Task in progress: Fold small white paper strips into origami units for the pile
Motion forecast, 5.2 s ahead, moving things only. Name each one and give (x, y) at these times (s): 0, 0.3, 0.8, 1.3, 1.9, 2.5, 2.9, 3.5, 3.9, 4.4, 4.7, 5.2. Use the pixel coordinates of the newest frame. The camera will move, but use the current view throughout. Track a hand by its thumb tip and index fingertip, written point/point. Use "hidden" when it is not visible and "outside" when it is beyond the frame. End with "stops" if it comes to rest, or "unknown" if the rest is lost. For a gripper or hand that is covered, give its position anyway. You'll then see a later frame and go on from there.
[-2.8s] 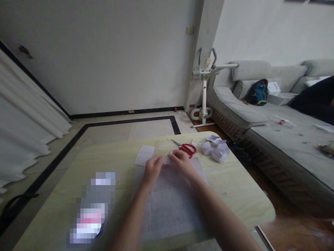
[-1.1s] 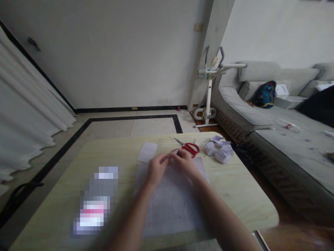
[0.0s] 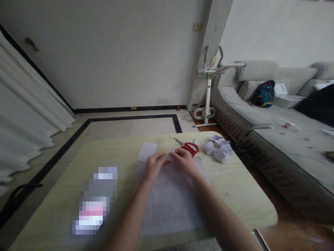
right hand: (172, 153)/(172, 158) (172, 153)/(173, 159) (172, 153)/(174, 160) (170, 154)/(171, 160) (171, 153)/(174, 159) (173, 152)/(172, 157) (173, 153)/(172, 159) (172, 152)/(172, 156) (174, 151)/(170, 150) (172, 152)/(169, 151) (172, 152)/(170, 151) (170, 154)/(170, 154)

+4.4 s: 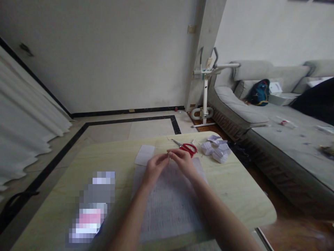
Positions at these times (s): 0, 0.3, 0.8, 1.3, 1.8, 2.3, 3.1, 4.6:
small folded white paper: (169, 157) (169, 157) (167, 159) (164, 161) stops
left hand: (169, 159)/(171, 154) (169, 158)/(170, 155) (171, 161)/(170, 159) (169, 160)/(166, 161) (170, 160)/(170, 160) (165, 158)/(165, 161) (165, 157)/(164, 157) (168, 159)/(168, 161)
right hand: (170, 154)/(167, 152) (169, 154)/(168, 153) (168, 156)/(167, 156) (169, 156)/(169, 157) (169, 155)/(170, 159) (168, 156)/(168, 159) (169, 157)/(172, 163) (171, 160)/(174, 166)

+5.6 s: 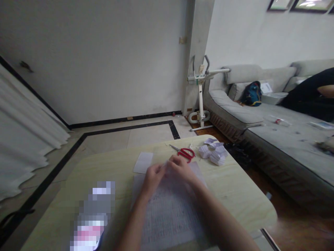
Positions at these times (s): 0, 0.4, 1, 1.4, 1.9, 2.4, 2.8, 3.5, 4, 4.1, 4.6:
small folded white paper: (164, 167) (163, 166) (161, 165) (160, 162) stops
left hand: (168, 166)/(168, 170) (168, 166)/(168, 171) (166, 165)/(166, 169) (160, 162)/(161, 163) (162, 163)/(162, 161) (161, 162)/(162, 161) (162, 163)/(163, 161) (162, 162)/(161, 162) (159, 160)/(159, 160) (158, 160)/(159, 159) (157, 160)/(155, 157)
right hand: (169, 162)/(170, 166) (168, 162)/(169, 164) (168, 161)/(168, 162) (165, 168)/(163, 162) (165, 169)/(162, 160) (164, 169)/(161, 160) (164, 166)/(162, 162) (166, 161)/(167, 162) (168, 159)/(166, 160) (169, 158)/(167, 159) (170, 158)/(168, 160)

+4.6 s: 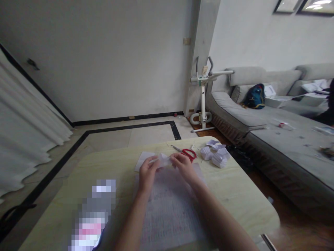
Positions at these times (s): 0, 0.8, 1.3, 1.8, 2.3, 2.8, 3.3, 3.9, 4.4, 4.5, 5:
left hand: (159, 160)/(157, 158) (158, 159)/(157, 159) (159, 160)/(158, 159) (159, 160)/(158, 159) (159, 160)/(157, 159) (164, 162)/(165, 166) (163, 162)/(165, 166) (165, 163)/(166, 165) (163, 162)/(163, 165) stops
right hand: (172, 158)/(170, 161) (171, 159)/(171, 159) (174, 162)/(171, 161) (173, 160)/(172, 158) (175, 160)/(172, 154) (169, 160)/(169, 165) stops

